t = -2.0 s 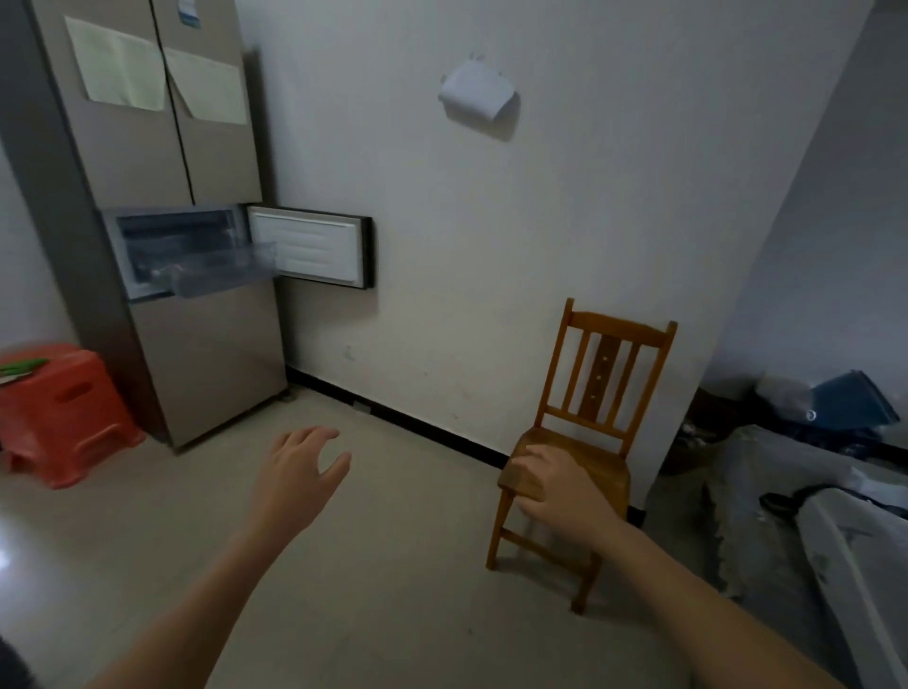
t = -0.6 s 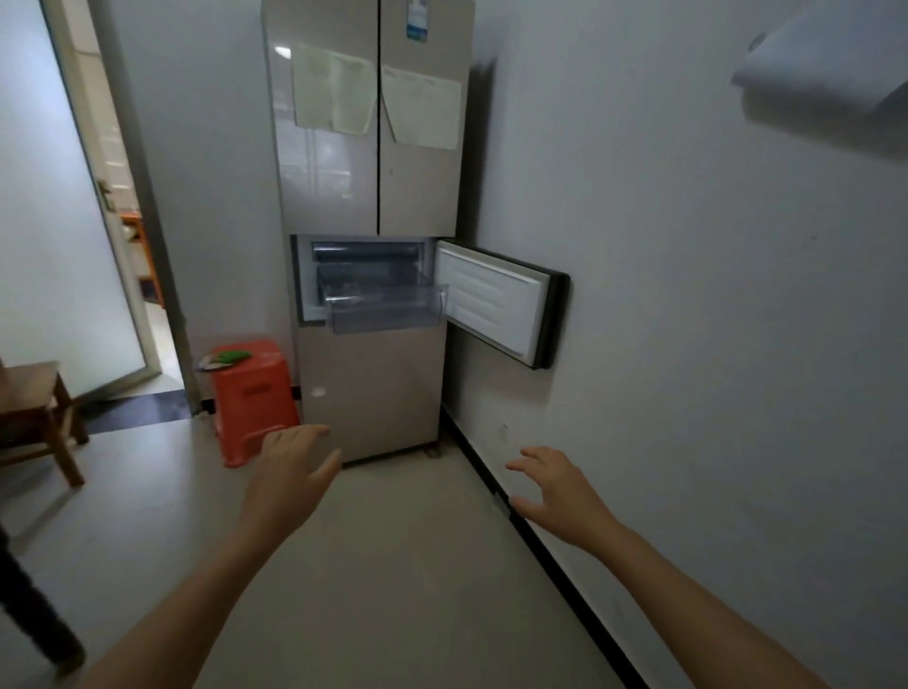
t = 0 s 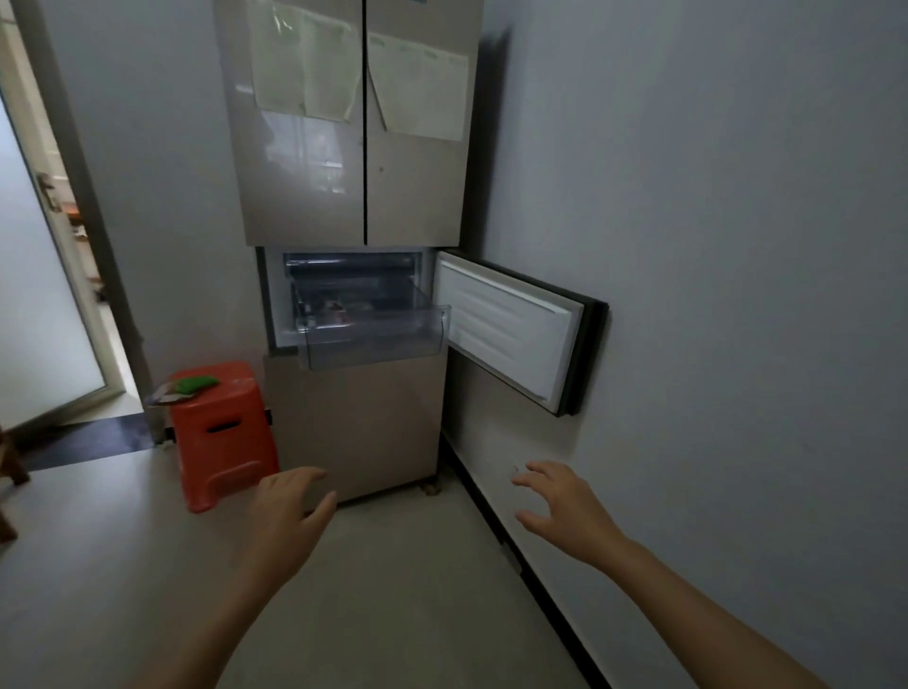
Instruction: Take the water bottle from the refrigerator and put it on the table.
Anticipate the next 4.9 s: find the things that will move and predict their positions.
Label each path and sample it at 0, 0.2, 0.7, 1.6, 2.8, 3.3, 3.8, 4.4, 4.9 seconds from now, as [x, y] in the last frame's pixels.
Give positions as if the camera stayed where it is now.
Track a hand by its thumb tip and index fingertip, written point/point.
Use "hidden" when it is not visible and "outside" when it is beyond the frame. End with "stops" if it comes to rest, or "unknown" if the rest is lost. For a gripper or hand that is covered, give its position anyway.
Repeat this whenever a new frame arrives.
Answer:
clear water bottle with red label: hidden hidden [344, 315] [344, 315] [345, 316] [348, 286] [329, 269] [303, 285] [306, 292]
left hand: [326, 504]/[320, 481] [349, 461]/[344, 444] [371, 378]/[366, 371] [329, 304]/[325, 313] [325, 294]/[319, 305] [340, 290]/[321, 282] [324, 271]/[314, 260] [292, 284]/[283, 278] [303, 287]/[286, 290]
right hand: [512, 507]/[507, 468] [502, 451]/[497, 422] [460, 366]/[455, 348] [388, 316]/[387, 303] [342, 317]/[329, 307] [349, 294]/[334, 274] [347, 286]/[334, 268] [338, 313]/[330, 301] [330, 310]/[323, 297]

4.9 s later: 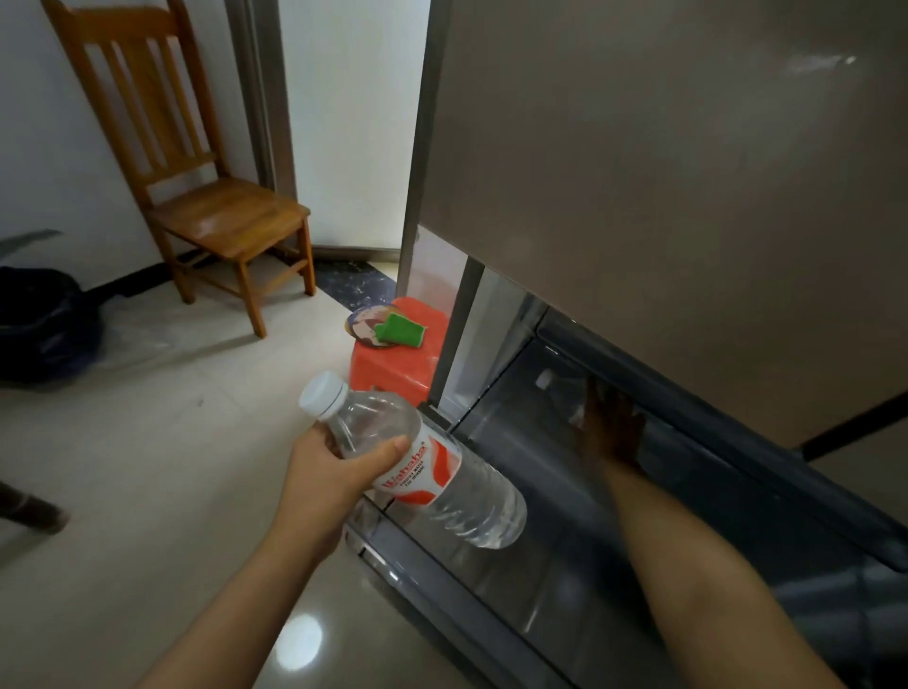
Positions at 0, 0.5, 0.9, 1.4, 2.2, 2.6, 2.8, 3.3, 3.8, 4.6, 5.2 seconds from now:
clear water bottle with red label: [421, 465] [426, 469] [481, 491] [704, 676] outside hidden hidden hidden hidden hidden hidden
clear water bottle with red label: [602, 418] [598, 460] [754, 602] outside hidden hidden hidden hidden hidden hidden hidden
left hand: [415, 453]/[393, 407] [421, 449]/[410, 385] [498, 448]/[483, 399] [725, 602]/[731, 470] unknown
right hand: [580, 417]/[593, 378] [583, 483]/[607, 429] [706, 596]/[834, 537] outside unknown

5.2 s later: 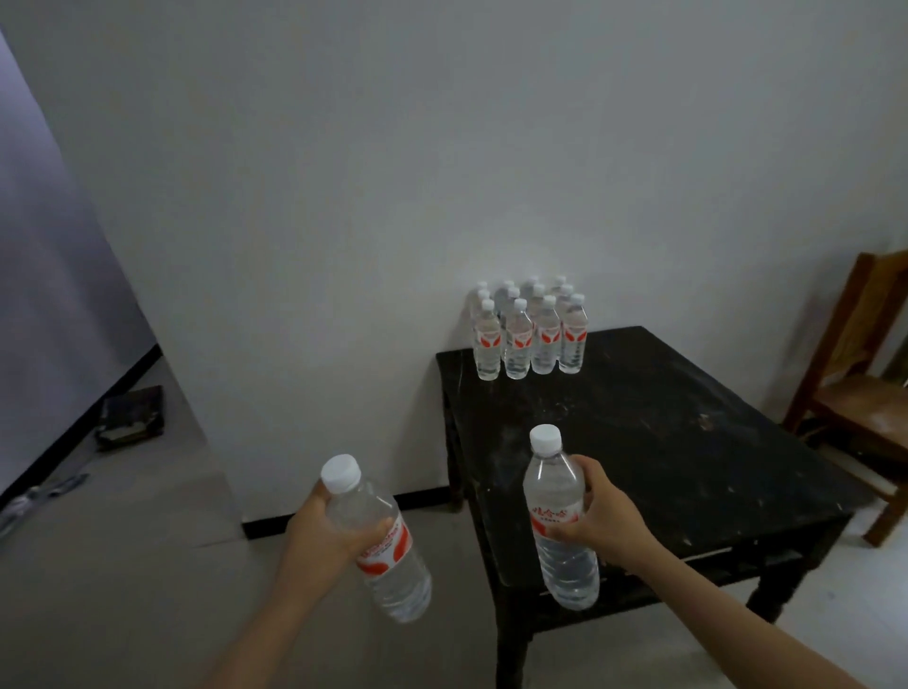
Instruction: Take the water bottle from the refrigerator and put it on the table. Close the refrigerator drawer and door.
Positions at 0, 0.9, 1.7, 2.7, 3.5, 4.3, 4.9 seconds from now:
clear water bottle with red label: [379, 543] [345, 373] [480, 332] [492, 331] [462, 312] [421, 311] hidden
clear water bottle with red label: [558, 520] [455, 383] [543, 372] [529, 348] [523, 350] [523, 350] hidden
left hand: [397, 526]/[371, 489] [363, 368]/[352, 359] [498, 346]/[487, 333] [507, 349]/[492, 333] [478, 341]/[484, 323] [406, 402]/[437, 391] [85, 565]/[108, 565]
right hand: [539, 531]/[555, 458] [449, 394]/[474, 361] [534, 382]/[564, 361] [534, 363]/[535, 335] [524, 372]/[552, 367] [334, 477]/[359, 506] outside

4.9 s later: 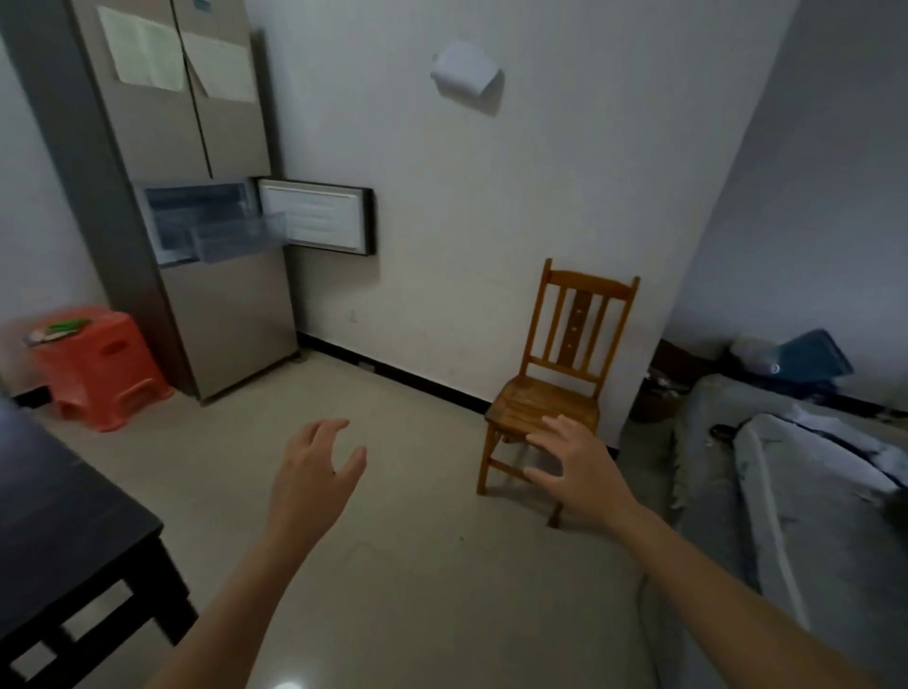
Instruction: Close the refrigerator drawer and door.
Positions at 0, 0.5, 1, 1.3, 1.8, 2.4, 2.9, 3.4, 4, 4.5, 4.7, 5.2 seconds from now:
left hand: [358, 446]/[345, 418] [447, 350]/[434, 333] [459, 319]/[450, 309] [454, 288]/[443, 280] [399, 278]/[385, 266] [338, 249]/[325, 238] [324, 239]/[308, 223] [283, 227]/[263, 217] [246, 236]/[227, 222] [231, 234]/[214, 221] [212, 223]/[215, 227] [208, 232]/[208, 229]
right hand: [521, 462]/[522, 425] [553, 366]/[550, 344] [535, 319]/[531, 304] [521, 290]/[515, 280] [467, 269]/[457, 264] [405, 241]/[399, 230] [374, 226]/[368, 212] [326, 227]/[320, 219] [288, 233]/[283, 223] [271, 219]/[269, 217] stops

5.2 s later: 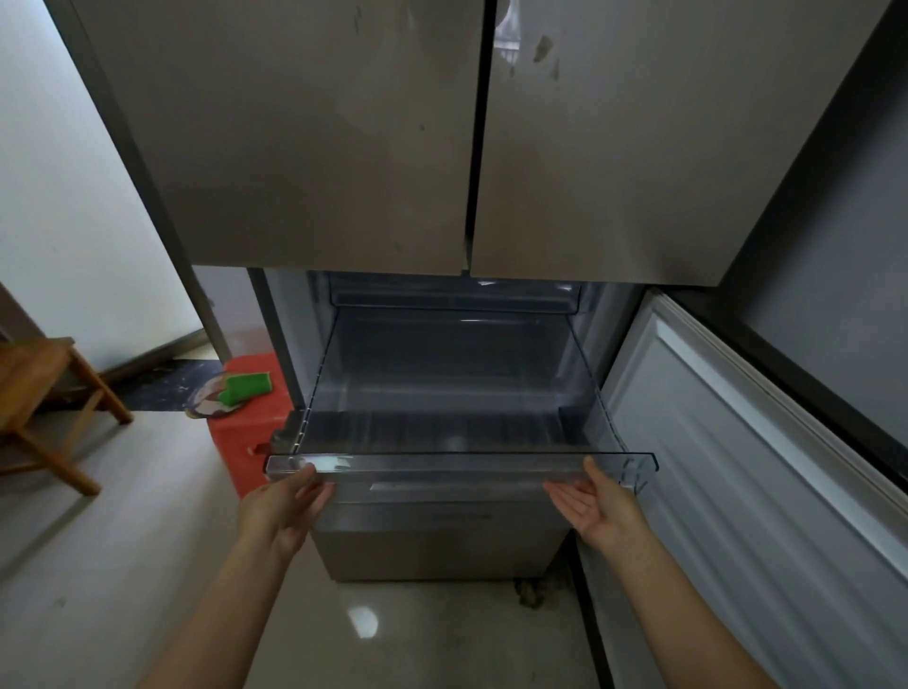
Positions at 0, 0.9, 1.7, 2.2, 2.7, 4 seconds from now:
clear plastic refrigerator drawer: [457, 433] [448, 371] [430, 348] stops
refrigerator middle door with white lining: [773, 504] [773, 504] [773, 504] [773, 504] [854, 647] [464, 386]
left hand: [316, 470]/[315, 469] [343, 351]/[352, 343] [410, 342]/[423, 345] [459, 365]/[469, 363] [424, 440]/[435, 428] [280, 455]/[278, 422]
right hand: [574, 460]/[566, 476] [537, 336]/[526, 336] [537, 334]/[527, 329] [830, 403]/[854, 381] [900, 555]/outside [405, 400]/[407, 349]

